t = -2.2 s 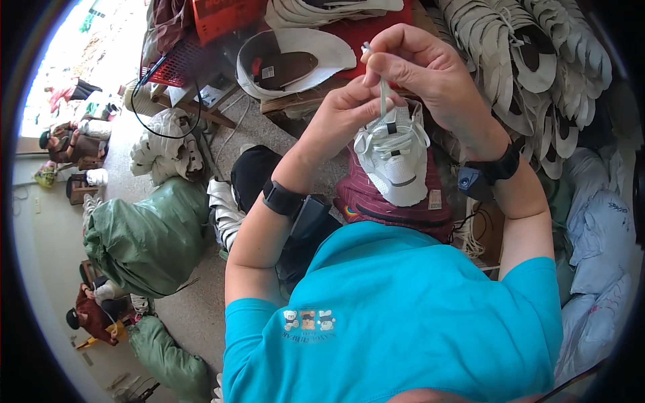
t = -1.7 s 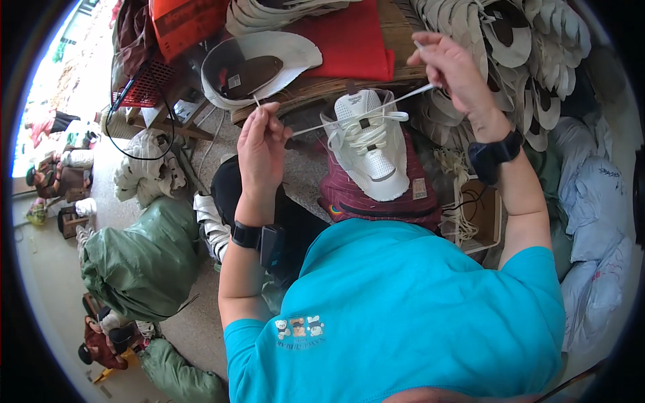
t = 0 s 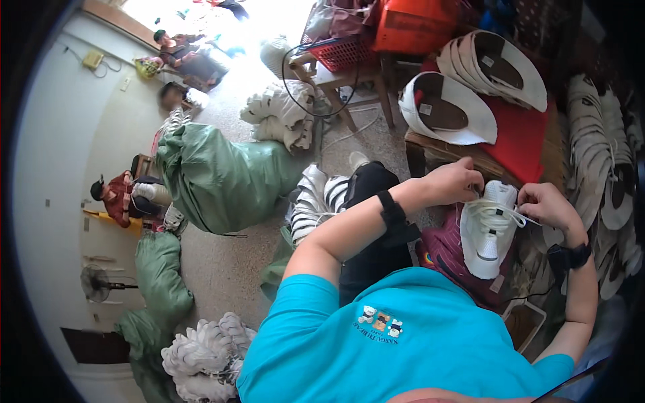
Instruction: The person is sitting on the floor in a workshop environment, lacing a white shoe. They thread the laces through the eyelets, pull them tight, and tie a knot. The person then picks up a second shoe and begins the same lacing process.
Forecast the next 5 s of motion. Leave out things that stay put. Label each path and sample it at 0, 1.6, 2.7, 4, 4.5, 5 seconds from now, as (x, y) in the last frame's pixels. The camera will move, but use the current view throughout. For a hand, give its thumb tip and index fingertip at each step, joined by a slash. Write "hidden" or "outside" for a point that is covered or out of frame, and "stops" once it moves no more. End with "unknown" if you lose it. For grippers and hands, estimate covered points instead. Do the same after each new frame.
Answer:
white shoelace: (494, 216) (496, 214) (492, 233) hidden hidden hidden
white shoe upper: (446, 111) (446, 111) (462, 161) (488, 229) (491, 225) (491, 225)
left hand: (471, 201)/(479, 189) (430, 132)/(432, 145) (410, 158)/(414, 158) (487, 190)/(482, 169) (459, 259)/(460, 251) (459, 267)/(464, 262)
right hand: (521, 211)/(521, 207) (516, 222)/(517, 213) (500, 158)/(482, 139) (512, 193)/(515, 180) (535, 283)/(530, 281) (500, 316)/(506, 309)

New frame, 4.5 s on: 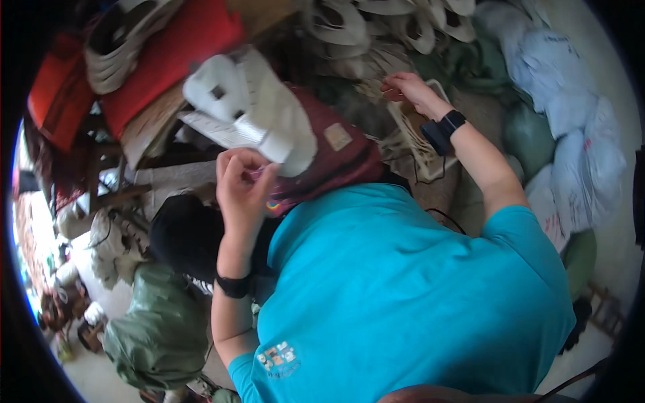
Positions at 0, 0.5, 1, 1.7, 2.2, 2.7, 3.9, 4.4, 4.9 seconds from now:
white shoelace: hidden (395, 114) (397, 138) (318, 128) (273, 90) (308, 81) (249, 108) (256, 104) (267, 101)
left hand: (274, 169)/(262, 166) (275, 179)/(271, 172) (313, 167)/(302, 170) (315, 141)/(329, 120) (156, 169)/(182, 165) (149, 163)/(170, 177) (250, 110)/(261, 121) (248, 117)/(247, 114) (259, 130)/(239, 115)
right hand: (388, 78)/(383, 82) (403, 129)/(401, 120) (397, 128)/(397, 122) (323, 110)/(312, 109) (391, 42)/(387, 40) (443, 48)/(443, 46) (247, 101)/(243, 103) (268, 96)/(268, 92) (267, 103)/(270, 97)

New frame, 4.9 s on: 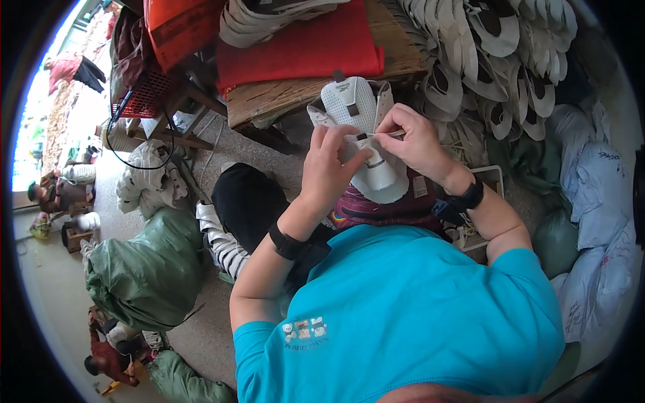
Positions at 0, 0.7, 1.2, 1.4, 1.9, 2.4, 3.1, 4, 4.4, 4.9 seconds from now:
white shoelace: (381, 135) (376, 140) (368, 140) (370, 137) (372, 141) (357, 141) (276, 180) (394, 135) (427, 133) (427, 134)
left hand: (365, 155)/(354, 135) (367, 157)/(358, 138) (366, 157)/(358, 137) (363, 156)/(353, 139) (369, 156)/(357, 143) (330, 148)/(328, 139) (159, 199)/(163, 189) (337, 139)/(339, 140) (341, 141)/(342, 146) (344, 141)/(346, 145)
right hand: (379, 136)/(384, 133) (379, 140)/(383, 138) (372, 141)/(373, 135) (380, 136)/(380, 125) (372, 142)/(370, 134) (370, 138)/(369, 132) (372, 137)/(372, 131) (447, 140)/(444, 143) (502, 139)/(500, 134) (535, 155)/(533, 155)

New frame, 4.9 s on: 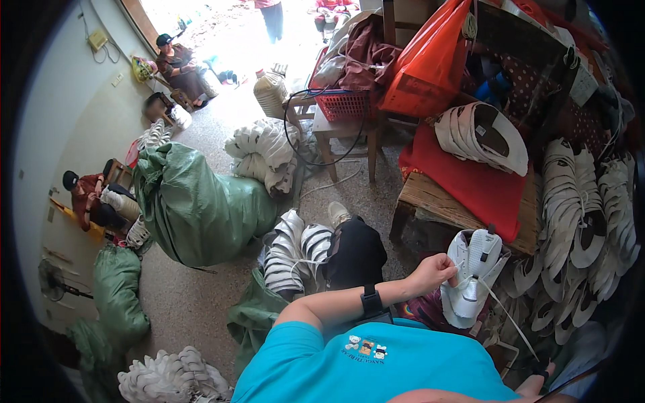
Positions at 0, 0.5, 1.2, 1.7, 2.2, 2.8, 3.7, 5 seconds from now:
white shoelace: (494, 297) (475, 284) (473, 278) (471, 279) (472, 278) (476, 281) (471, 278) (474, 276)
left hand: (456, 268)/(453, 271) (453, 270)/(452, 272) (457, 272)/(454, 275) (447, 236)/(447, 237) (457, 229)/(459, 229) (463, 231)/(466, 231) (467, 236)/(467, 234) (454, 271)/(453, 271)
right hand: (548, 355)/(547, 355) (518, 301)/(519, 296) (501, 239)/(503, 235) (507, 224)/(507, 222) (516, 228)/(515, 226) (515, 234)/(512, 233) (499, 229)/(501, 230) (486, 284)/(485, 287)

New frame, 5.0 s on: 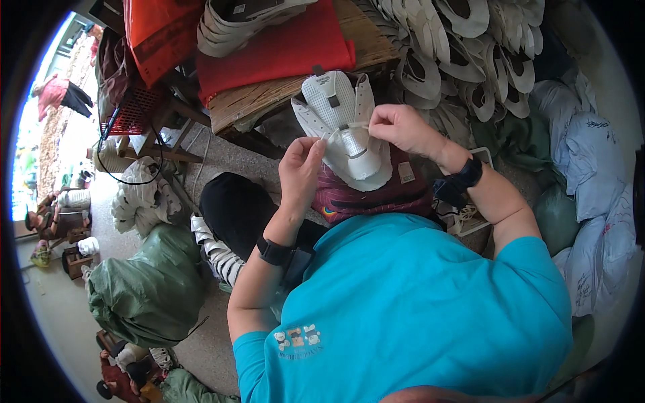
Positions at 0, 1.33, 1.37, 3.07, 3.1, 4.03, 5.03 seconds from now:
white shoelace: (348, 127) (347, 128) (347, 127) (351, 119) (349, 119) (334, 119) (373, 89)
left hand: (320, 142)/(323, 142) (329, 139)/(330, 123) (329, 139)/(329, 122) (341, 100)/(337, 98) (341, 99)/(336, 97) (321, 101)/(321, 98) (333, 122)/(359, 139)
right hand: (370, 123)/(374, 127) (369, 118)/(357, 109) (371, 120)/(359, 110) (362, 113)/(367, 111) (361, 112)/(367, 112) (330, 105)/(324, 103) unknown

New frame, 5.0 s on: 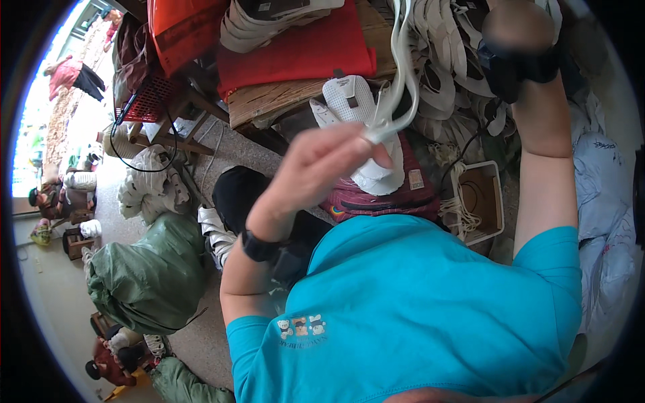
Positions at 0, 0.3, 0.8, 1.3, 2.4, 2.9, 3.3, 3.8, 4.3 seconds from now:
white shoelace: (396, 101) (347, 100) (346, 96) (340, 98) (362, 128) stops
left hand: (356, 130)/(378, 147) (305, 62)/(342, 74) (309, 49)/(345, 60) (288, 41)/(333, 42) (137, 178)/(141, 175) (288, 128)/(302, 128) (334, 136)/(344, 148) (336, 136)/(339, 152) (335, 136)/(340, 115)

